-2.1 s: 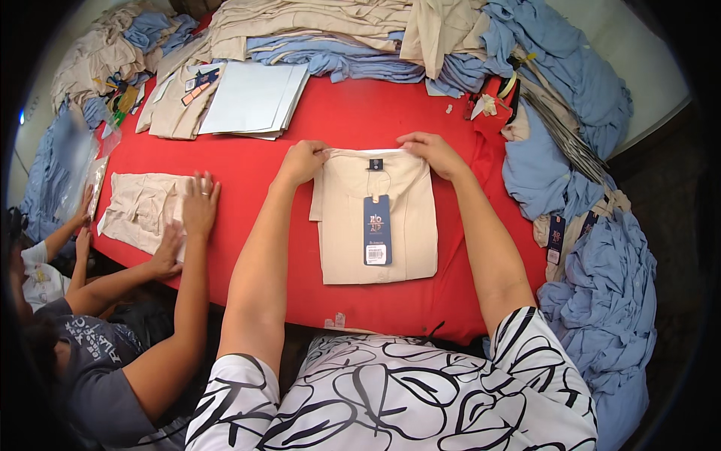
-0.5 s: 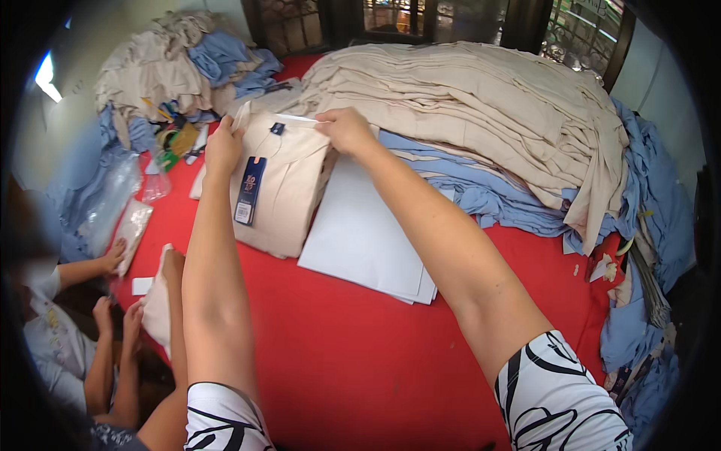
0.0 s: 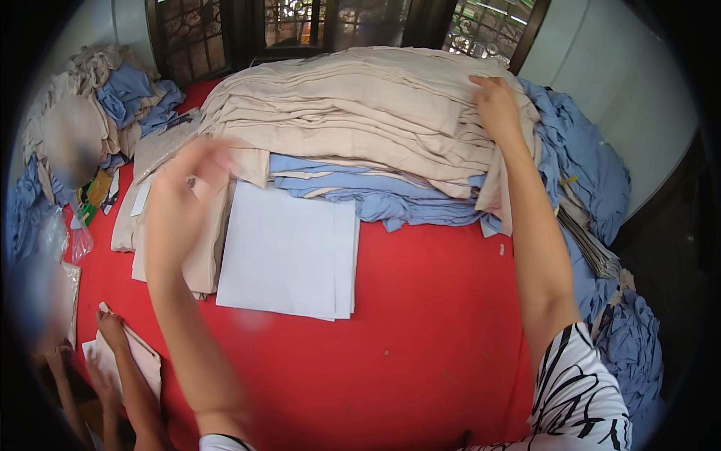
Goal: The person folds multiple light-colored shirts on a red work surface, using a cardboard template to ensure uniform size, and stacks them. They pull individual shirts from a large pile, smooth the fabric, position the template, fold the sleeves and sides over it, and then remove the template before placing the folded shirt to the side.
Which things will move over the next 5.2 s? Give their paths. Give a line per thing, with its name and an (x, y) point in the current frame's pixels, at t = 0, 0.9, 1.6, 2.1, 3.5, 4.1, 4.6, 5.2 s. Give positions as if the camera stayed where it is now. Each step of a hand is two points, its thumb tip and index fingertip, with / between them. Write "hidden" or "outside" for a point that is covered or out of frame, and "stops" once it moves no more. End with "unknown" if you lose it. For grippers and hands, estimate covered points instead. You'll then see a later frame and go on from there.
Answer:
beige shirt with tags: (377, 73) (408, 368) (376, 379) outside (439, 346) (452, 352) (438, 371) (420, 383)
right hand: (472, 93)/(468, 85) (463, 389)/(463, 372) (401, 337)/(400, 318) (636, 353)/(631, 359) (495, 369)/(501, 349) (560, 342)/(559, 339) (509, 339)/(515, 317) (507, 274)/(510, 265)

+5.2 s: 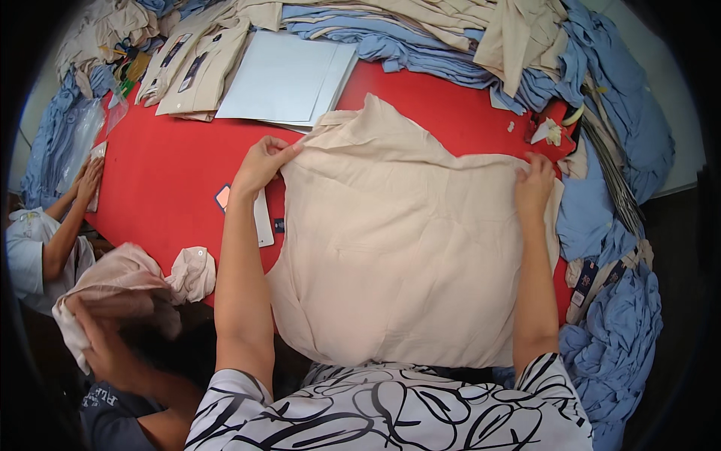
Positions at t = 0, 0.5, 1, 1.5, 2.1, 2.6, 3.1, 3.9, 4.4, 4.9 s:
beige shirt with tags: (400, 248) (388, 233) (375, 243) (404, 242) (413, 242) (437, 253) (429, 245) (426, 236) (433, 245) (433, 245)
stack of white paper sheets: (287, 80) (282, 76) (265, 73) stops
left hand: (302, 148)/(289, 149) (263, 97)/(263, 114) (255, 94)/(255, 102) (335, 139)/(320, 130) (300, 258)/(284, 233) (252, 305)/(254, 291) (291, 334)/(270, 321) (331, 270)/(332, 245) (371, 173)/(365, 140) (379, 175)/(362, 129)
right hand: (524, 166)/(528, 157) (373, 102)/(380, 83) (306, 61)/(322, 46) (484, 168)/(487, 151) (531, 223)/(541, 203) (535, 345)/(534, 341) (523, 304)/(537, 290) (533, 244)/(548, 228) (522, 176)/(531, 155) (596, 169)/(604, 172)

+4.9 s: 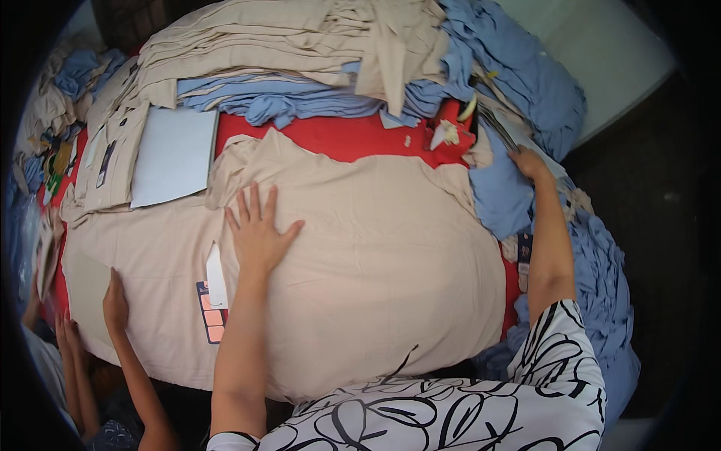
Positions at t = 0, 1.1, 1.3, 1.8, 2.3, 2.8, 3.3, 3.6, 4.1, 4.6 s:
beige shirt with tags: (366, 265) (366, 265) (366, 265) (366, 265) (366, 265) (358, 288) (348, 292) (352, 296) (357, 282) (350, 328)
cardboard template sheet: hidden (290, 277) (294, 279) (289, 279) (293, 275) (291, 276) (288, 276) (293, 276) (300, 270) (311, 302)
left hand: (300, 225)/(275, 187) (203, 300)/(193, 282) (215, 318)/(205, 302) (198, 288)/(182, 285) (284, 342)/(271, 331) (222, 342)/(218, 342) (220, 340)/(216, 334) (262, 313)/(247, 297) (307, 291)/(276, 261) (274, 288)/(252, 265)
right hand: (510, 152)/(520, 152) (304, 235)/(289, 221) (307, 238)/(294, 222) (303, 238)/(293, 224) (299, 234)/(290, 222) (299, 234)/(292, 221) (295, 234)/(289, 223) (296, 235)/(289, 224) (308, 165)/(312, 144) (260, 256)/(241, 236)

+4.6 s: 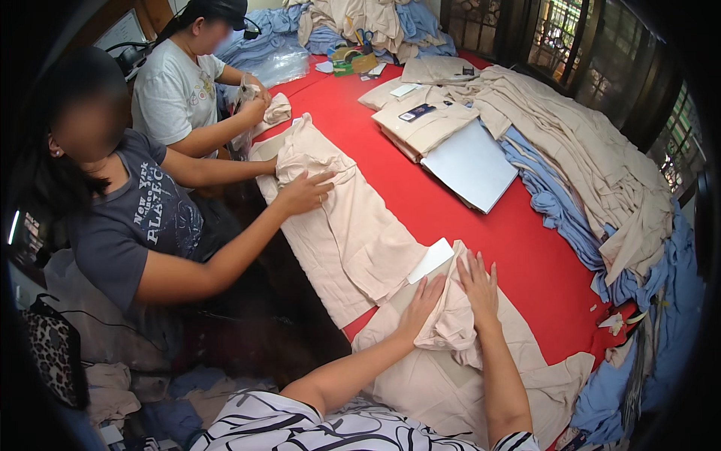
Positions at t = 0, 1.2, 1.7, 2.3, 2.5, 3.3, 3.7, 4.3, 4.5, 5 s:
beige shirt with tags: (467, 378) (479, 385) (479, 393) (484, 382) (487, 382) (472, 382) (474, 385) (472, 385) (469, 385) (500, 371)
left hand: (439, 309)/(446, 281) (439, 305)/(452, 289) (427, 299)/(445, 286) (429, 309)/(436, 295) (434, 319)/(443, 296) (432, 329)/(445, 301) (433, 328)/(447, 294) (435, 323)/(441, 299) (449, 293)/(440, 289) (441, 291)/(450, 284)
right hand: (456, 282)/(461, 258) (538, 441)/(542, 437) (556, 436)/(561, 435) (566, 418)/(573, 412) (479, 364)/(496, 349) (519, 418)/(533, 413) (534, 363)/(543, 358) (381, 402)/(390, 393) (403, 376)/(399, 373) outside

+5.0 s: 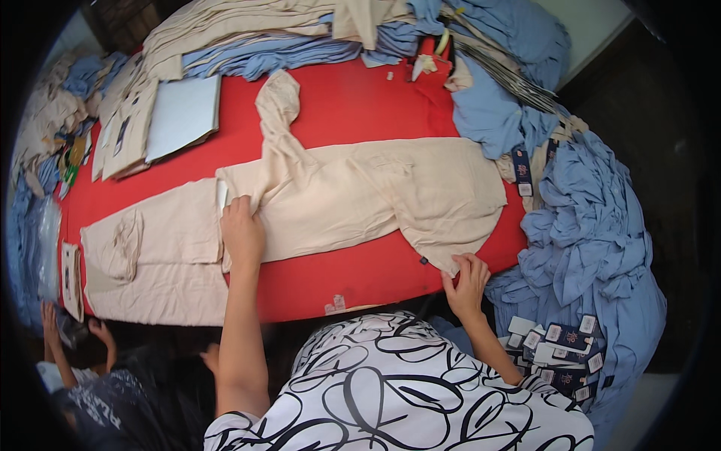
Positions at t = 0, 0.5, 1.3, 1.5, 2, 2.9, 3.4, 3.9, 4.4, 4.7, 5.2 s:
beige shirt with tags: (360, 197) (372, 190) (347, 195) (334, 191) (352, 193) (377, 192) (354, 195) (349, 192) (346, 194) (346, 194) (272, 207)
left hand: (253, 212)/(250, 201) (246, 204)/(244, 194) (254, 200)/(248, 197) (250, 198)/(244, 199) (238, 190)/(232, 189) (425, 204)/(418, 177) (435, 190)/(424, 146) (404, 160)/(400, 147) (394, 166)/(386, 154) (433, 213)/(416, 186) (236, 203)/(220, 199)
right hand: (446, 271)/(455, 259) (463, 166)/(472, 151) (283, 89)/(294, 79) (270, 131)/(264, 133) (367, 208)/(360, 193) (494, 177)/(497, 176) (458, 184)/(458, 174) (428, 189)/(431, 174) (437, 182)/(452, 174) (435, 184)/(442, 176) (403, 176)/(391, 168)

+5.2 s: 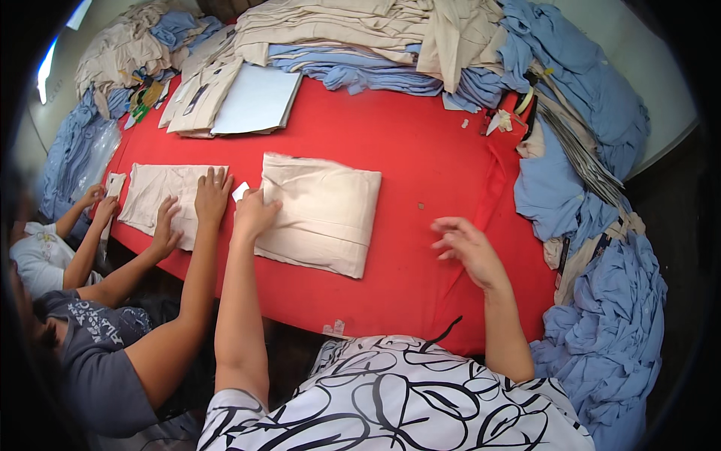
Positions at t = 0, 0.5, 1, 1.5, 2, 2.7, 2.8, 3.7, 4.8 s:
beige shirt with tags: (318, 215) (362, 226) (389, 228) (387, 230) (390, 235) (388, 223) (385, 216) (322, 208) (329, 223)
left hand: (286, 199)/(274, 190) (311, 216)/(297, 218) (380, 198)/(394, 184) (412, 210)/(416, 184) (346, 229)/(325, 205) (343, 218)/(322, 213) (335, 217)/(315, 211) (269, 134)/(274, 117) (279, 236)/(267, 237)
right hand: (447, 234)/(440, 221) (380, 211)/(390, 182) (448, 201)/(443, 194) (459, 241)/(460, 230) (450, 212)/(453, 205) (358, 299)/(358, 267) (360, 299)/(353, 272) (410, 149)/(386, 146) (383, 180)/(377, 167)

